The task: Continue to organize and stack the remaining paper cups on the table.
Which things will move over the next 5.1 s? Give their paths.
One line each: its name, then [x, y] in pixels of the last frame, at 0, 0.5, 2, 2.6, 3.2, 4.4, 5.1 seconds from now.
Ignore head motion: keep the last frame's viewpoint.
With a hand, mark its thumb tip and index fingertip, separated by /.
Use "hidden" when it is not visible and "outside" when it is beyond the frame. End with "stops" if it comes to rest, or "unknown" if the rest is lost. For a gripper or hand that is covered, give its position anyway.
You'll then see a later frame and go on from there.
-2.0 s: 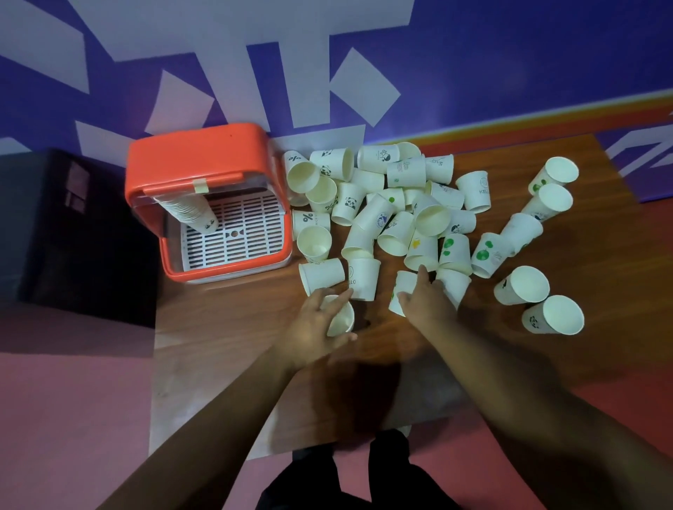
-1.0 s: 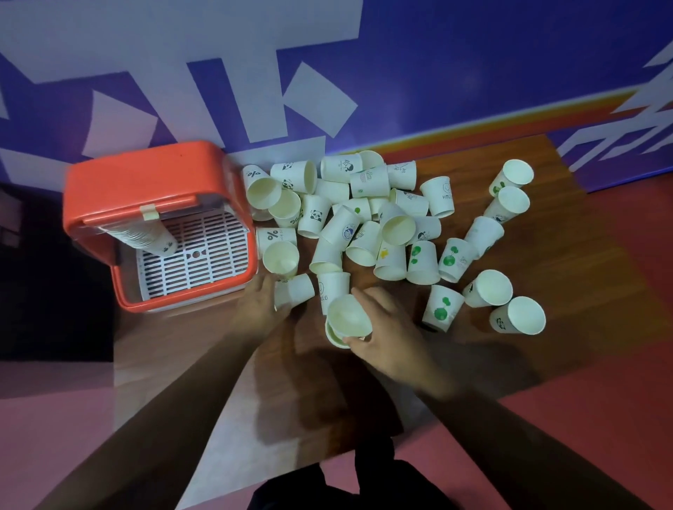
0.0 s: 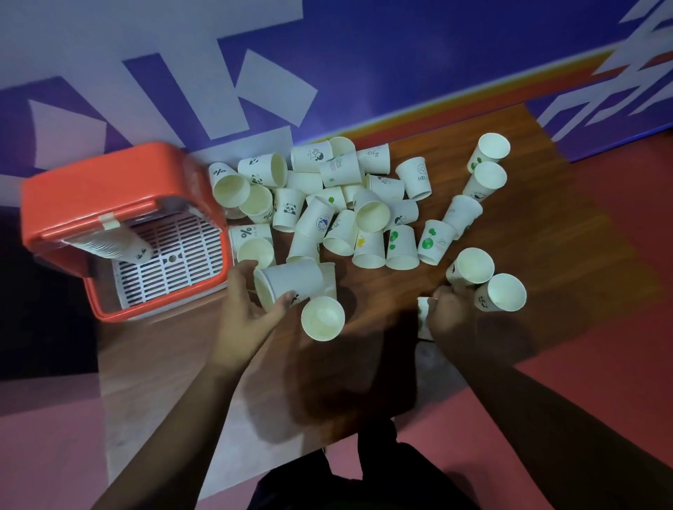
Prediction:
white paper cup (stack base): [323, 320] [323, 320] [323, 320] [323, 320] [323, 320] [368, 330] [423, 304]
white paper cup with dark print: [289, 284] [315, 320] hidden hidden hidden hidden hidden
paper cup with green globe print: [427, 318] [375, 287] hidden hidden hidden hidden hidden
paper cup with hello smiley: [327, 280] [327, 280] [316, 284] [306, 287] [322, 288] hidden hidden
white paper cup with dark print: [470, 268] [470, 268] [470, 268] [457, 265] [413, 279] [370, 323] hidden
left hand: [292, 297]/[264, 267] [330, 341]/[325, 294] [314, 278]/[292, 273] [322, 280]/[291, 273] [336, 318]/[315, 271] [358, 328]/[362, 306] [412, 295]/[413, 281]
right hand: [434, 309]/[441, 308] [383, 282]/[391, 283] [401, 287]/[418, 269] [451, 287]/[458, 284] [411, 287]/[424, 294] [361, 351]/[370, 293] [490, 312]/[491, 316]

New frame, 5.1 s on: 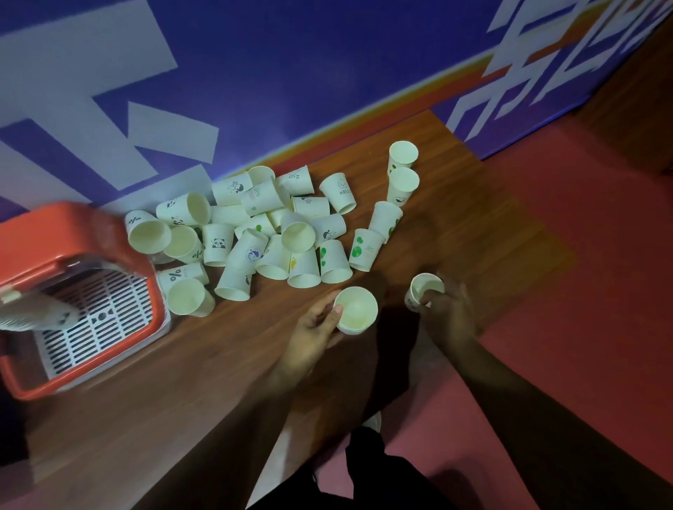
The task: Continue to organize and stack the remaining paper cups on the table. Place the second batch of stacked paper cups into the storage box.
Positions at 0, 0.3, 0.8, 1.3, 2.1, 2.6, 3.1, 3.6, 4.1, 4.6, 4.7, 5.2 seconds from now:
white paper cup (stack base): [354, 313] [362, 303] [366, 301] [370, 299] [370, 299] [361, 295] [362, 315] [262, 351] [63, 349] [64, 326] [74, 322] [92, 295]
paper cup with panda print: [424, 291] [399, 252] [368, 295] hidden hidden hidden hidden hidden hidden hidden hidden hidden
white paper cup: [297, 232] [297, 232] [297, 232] [297, 234] [359, 285] [361, 290] hidden hidden hidden hidden hidden hidden
paper cup with green globe print: [364, 249] [364, 249] [364, 249] [364, 249] [366, 250] [373, 229] [356, 236] hidden hidden hidden hidden hidden
left hand: [339, 307]/[341, 293] [348, 299]/[351, 285] [309, 269]/[305, 266] [321, 247]/[305, 224] [375, 300]/[364, 254] [379, 310]/[348, 266] [361, 291]/[349, 264] [248, 322]/[243, 298] [53, 357]/[36, 320] [72, 343]/[53, 313] [83, 342]/[64, 315] [90, 316]/[77, 295]
right hand: [421, 308]/[424, 311] [409, 263]/[417, 263] [362, 316]/[363, 289] [399, 256]/[407, 245] [373, 248]/[379, 230] [389, 224]/[392, 225] [368, 218]/[365, 220] [232, 290]/[225, 286] [42, 320]/[48, 321] [62, 310]/[57, 312] [83, 308]/[72, 313] [86, 307]/[87, 287]

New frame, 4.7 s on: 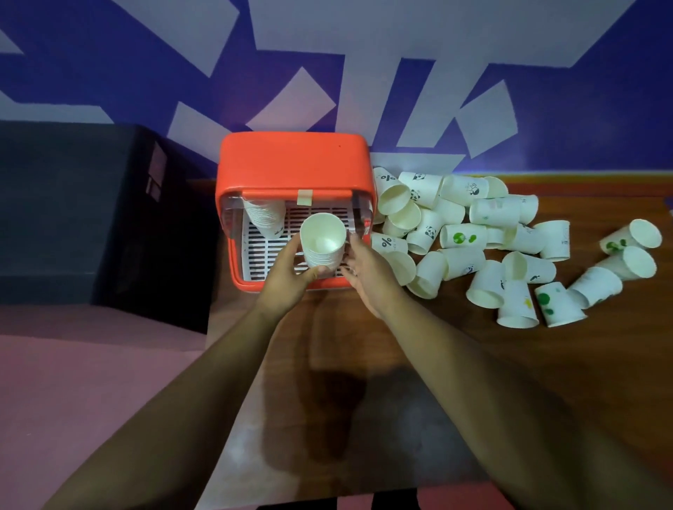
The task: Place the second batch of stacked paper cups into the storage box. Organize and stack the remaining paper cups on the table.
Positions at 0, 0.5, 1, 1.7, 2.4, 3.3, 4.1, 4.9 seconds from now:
white paper cup (stack base): [323, 246] [332, 228] [336, 215] stops
white paper cup (stack base): [399, 268] [399, 268] [399, 268] [401, 267] [405, 304] [471, 334] [519, 335] [534, 338]
white paper cup: [427, 277] [427, 277] [427, 277] [426, 275] [429, 293] [443, 327] hidden hidden
paper cup with yellow print: [517, 304] [517, 304] [517, 304] [517, 304] [517, 304] [517, 304] [551, 321] [503, 334]
paper cup with blue logo: [462, 261] [462, 261] [462, 261] [462, 261] [462, 261] [462, 261] [462, 261] [472, 269]
left hand: [328, 268]/[315, 235] [328, 246]/[321, 220] [334, 223]/[327, 217] [406, 279]/[402, 249] [414, 320]/[403, 277] [478, 353]/[466, 304] [525, 353]/[488, 304] [483, 275]/[454, 257]
right hand: [346, 240]/[335, 240] [334, 237]/[335, 219] [339, 220]/[343, 209] [441, 287]/[447, 261] [460, 306]/[434, 283] [497, 331]/[498, 310] [559, 325]/[580, 317] [499, 345]/[497, 304]

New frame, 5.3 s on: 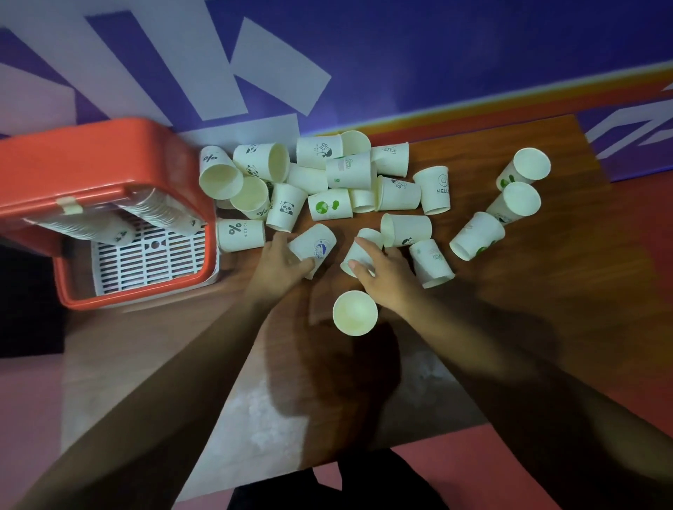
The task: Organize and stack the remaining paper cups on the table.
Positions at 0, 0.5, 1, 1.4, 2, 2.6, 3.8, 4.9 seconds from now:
white paper cup (stack base): [355, 313] [355, 313] [359, 313] [357, 321] [387, 317] [385, 320] [385, 320] [397, 293]
paper cup with blue logo: [312, 248] [329, 285] [357, 309] hidden hidden hidden hidden hidden
white paper cup: [361, 252] [367, 241] [395, 267] [377, 295] [385, 312] hidden hidden hidden
paper cup with green print: [431, 263] [431, 263] [431, 263] [431, 263] [431, 263] [428, 261] [399, 314] hidden
white paper cup with dark print: [406, 229] [406, 229] [406, 229] [406, 229] [406, 229] [407, 229] [313, 262] [398, 291]
left hand: [314, 260]/[295, 241] [328, 299]/[320, 253] [368, 338]/[368, 285] [339, 301]/[340, 291] [369, 310]/[375, 302] [401, 246]/[392, 216] [310, 269]/[289, 264] [419, 314]/[408, 270]
right hand: [352, 261]/[358, 239] [358, 253]/[361, 232] [395, 273]/[419, 243] [375, 312]/[386, 264] [373, 339]/[392, 284] [423, 274]/[451, 263] [392, 337]/[402, 279] [474, 234]/[509, 222]

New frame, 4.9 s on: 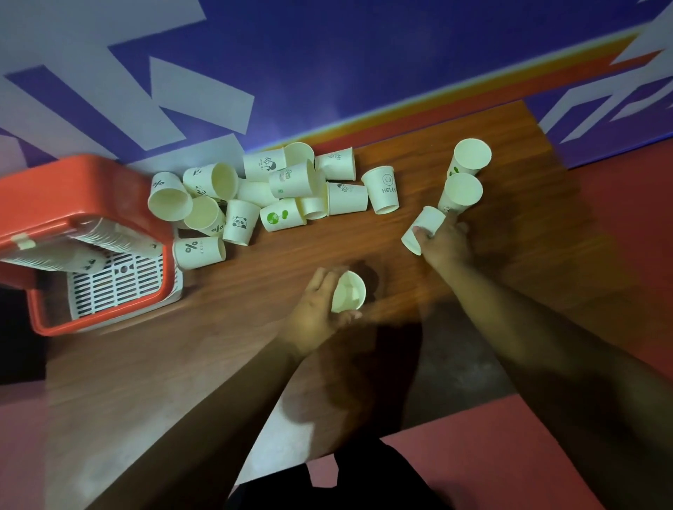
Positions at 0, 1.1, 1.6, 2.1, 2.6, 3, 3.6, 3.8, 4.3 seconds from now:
white paper cup (stack base): [349, 293] [346, 272] [346, 279] [346, 279] [346, 279] [346, 279] [337, 286] [333, 287] [320, 293]
paper cup with green print: [423, 230] [347, 265] hidden hidden hidden hidden hidden hidden hidden
paper cup with gray and green print: [292, 181] [307, 186] [326, 209] [345, 261] hidden hidden hidden hidden hidden
white paper cup with dark print: [461, 193] [461, 193] [459, 192] [449, 205] [379, 229] [338, 260] [337, 280] hidden hidden
paper cup with green leaf print: [283, 215] [283, 215] [283, 215] [283, 215] [283, 215] [195, 331] [226, 299] [260, 263] [317, 282]
left hand: [360, 312]/[348, 270] [305, 205]/[296, 169] [339, 231]/[321, 186] [351, 286]/[341, 237] [271, 293]/[247, 263] [216, 341]/[173, 324] [231, 304]/[212, 297] [255, 269]/[247, 249] [324, 297]/[328, 258]
right hand: [418, 228]/[453, 213] [344, 287]/[343, 236] [441, 209]/[462, 191] [446, 231]/[454, 218] [373, 245]/[383, 247] [326, 281]/[333, 235] [319, 302]/[332, 256] [313, 310]/[334, 253] [366, 311]/[375, 260]

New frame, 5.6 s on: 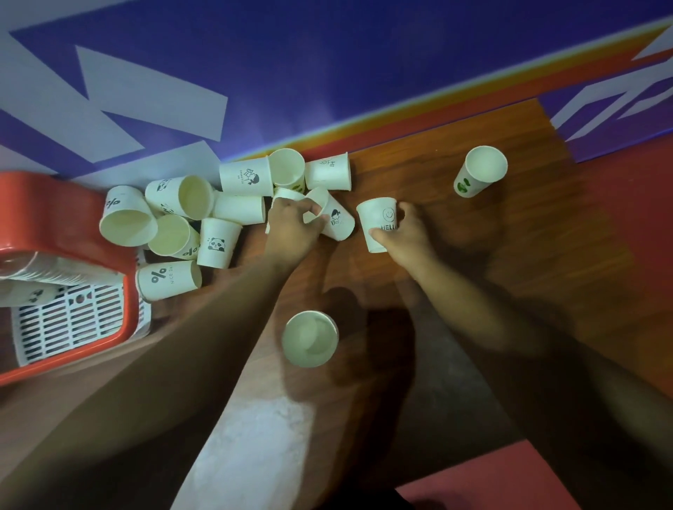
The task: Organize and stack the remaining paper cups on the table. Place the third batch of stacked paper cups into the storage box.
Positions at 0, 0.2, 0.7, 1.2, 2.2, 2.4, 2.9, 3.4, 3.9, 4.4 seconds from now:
white paper cup (stack base): [310, 339] [310, 339] [310, 339] [308, 344] [299, 369] [294, 367] [249, 370] [153, 406] outside outside
paper cup with cartoon print: [330, 215] [317, 223] [291, 316] [308, 336] hidden hidden hidden hidden hidden hidden
paper cup with hello smiley: [377, 223] [378, 242] [373, 278] [337, 314] [298, 369] [293, 367] [247, 365] [144, 392] hidden hidden
paper cup with percent sign: [168, 280] [168, 280] [168, 280] [168, 280] [177, 278] [181, 284] [197, 341] [41, 387] outside outside
left hand: [326, 216]/[320, 214] [310, 226]/[301, 228] [299, 354]/[290, 277] [323, 383]/[303, 304] [175, 313]/[160, 267] [169, 312]/[163, 271] [192, 365]/[187, 318] [5, 417]/[17, 388] outside outside
right hand: [371, 230]/[401, 203] [375, 248]/[405, 212] [361, 289]/[397, 241] [325, 348]/[355, 276] [296, 402]/[300, 334] [289, 401]/[294, 333] [245, 405]/[253, 336] [147, 439]/[155, 357] outside outside

